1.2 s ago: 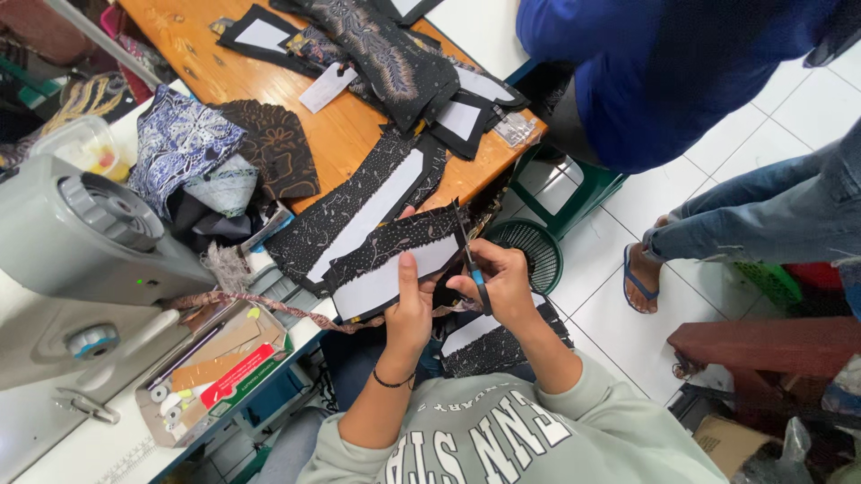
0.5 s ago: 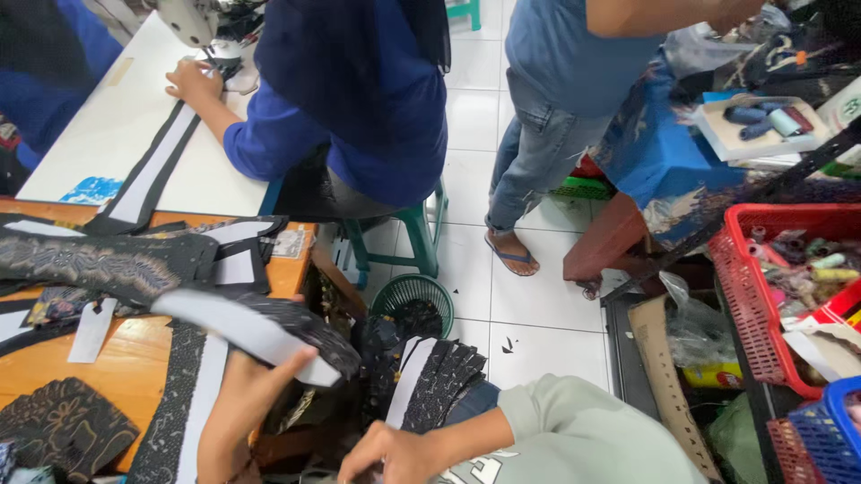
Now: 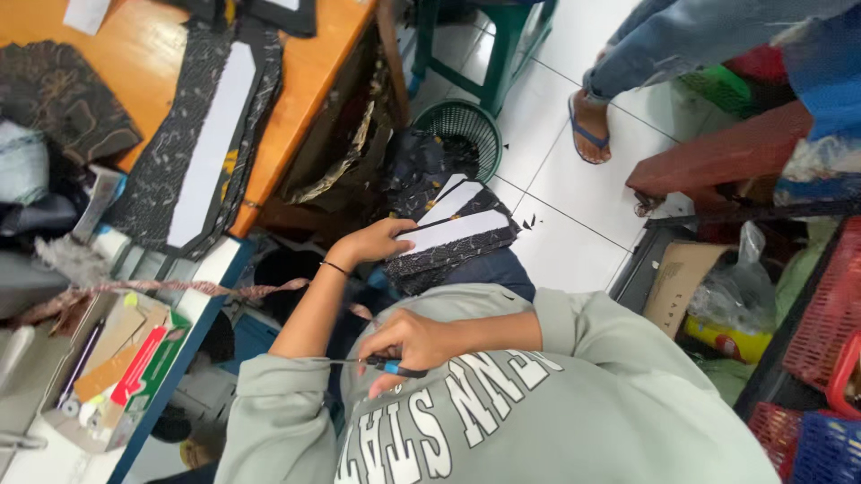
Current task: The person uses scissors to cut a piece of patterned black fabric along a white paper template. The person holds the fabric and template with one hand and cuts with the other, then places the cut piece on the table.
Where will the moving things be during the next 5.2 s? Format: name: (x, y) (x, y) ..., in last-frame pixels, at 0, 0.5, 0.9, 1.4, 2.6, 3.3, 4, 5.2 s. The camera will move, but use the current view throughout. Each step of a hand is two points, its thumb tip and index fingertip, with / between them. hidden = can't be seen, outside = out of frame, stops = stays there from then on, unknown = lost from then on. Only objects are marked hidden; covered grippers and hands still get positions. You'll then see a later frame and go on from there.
blue-handled scissors: (381, 364) (379, 350) (392, 349) (390, 355) (410, 302) (419, 304) (453, 248) (442, 196)
black patterned fabric piece with white template: (453, 242) (458, 243) (458, 229) (468, 259) (463, 272) stops
black and yellow patterned fabric piece with white template: (202, 141) (202, 141) (202, 141) (202, 141) (211, 147) (219, 168) (241, 202) (331, 254)
twisted pink fabric cord: (222, 289) (209, 285) (231, 286) (225, 292) (253, 324) (266, 344) (230, 369) (187, 333)
left hand: (415, 247)/(422, 235) (422, 253)/(422, 235) (414, 251)/(409, 235) (446, 286)/(447, 268) (221, 162)/(191, 131) (219, 156)/(184, 147) (221, 203)/(213, 171) (357, 262)/(373, 238)
right hand: (377, 396)/(365, 373) (377, 381)/(369, 364) (390, 376)/(382, 360) (389, 380)/(378, 364) (403, 328)/(404, 306) (401, 333)/(401, 304) (399, 272)/(410, 217) (397, 221)/(409, 185)

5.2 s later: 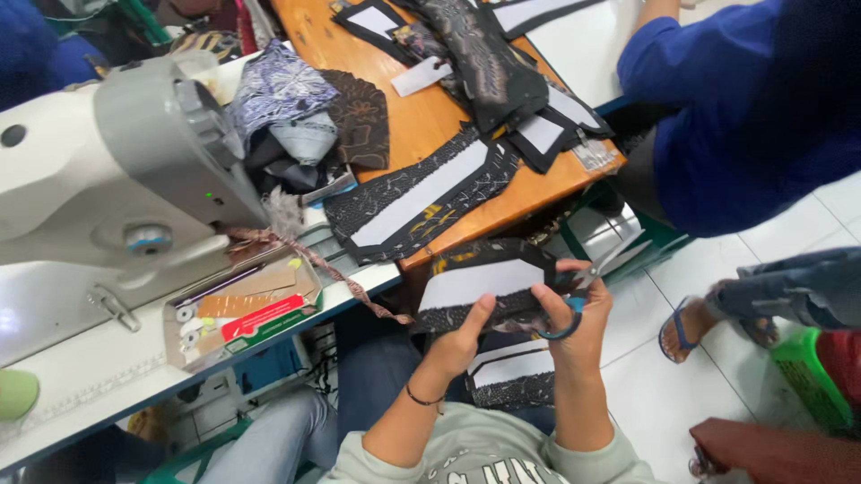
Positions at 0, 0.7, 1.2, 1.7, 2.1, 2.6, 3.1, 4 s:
blue-handled scissors: (583, 286) (543, 311) (528, 310) (529, 312) (528, 311) (591, 291) (731, 198) (829, 287)
black and yellow patterned fabric piece with white template: (482, 285) (450, 256) (447, 269) (449, 275) (445, 273) (408, 258) (362, 224) (368, 236)
twisted pink fabric cord: (352, 285) (352, 279) (346, 275) (344, 276) (345, 278) (379, 303) (543, 265) (734, 289)
left hand: (490, 303)/(503, 294) (446, 263)/(475, 248) (456, 272)/(487, 265) (459, 275)/(492, 271) (455, 275)/(489, 275) (424, 255)/(435, 241) (377, 233)/(385, 223) (390, 231)/(393, 232)
right hand: (537, 288)/(558, 268) (513, 322)/(522, 286) (499, 321)/(507, 297) (502, 323)/(509, 302) (499, 320)/(508, 303) (561, 287)/(570, 260) (705, 198)/(772, 151) (830, 342)/(844, 247)

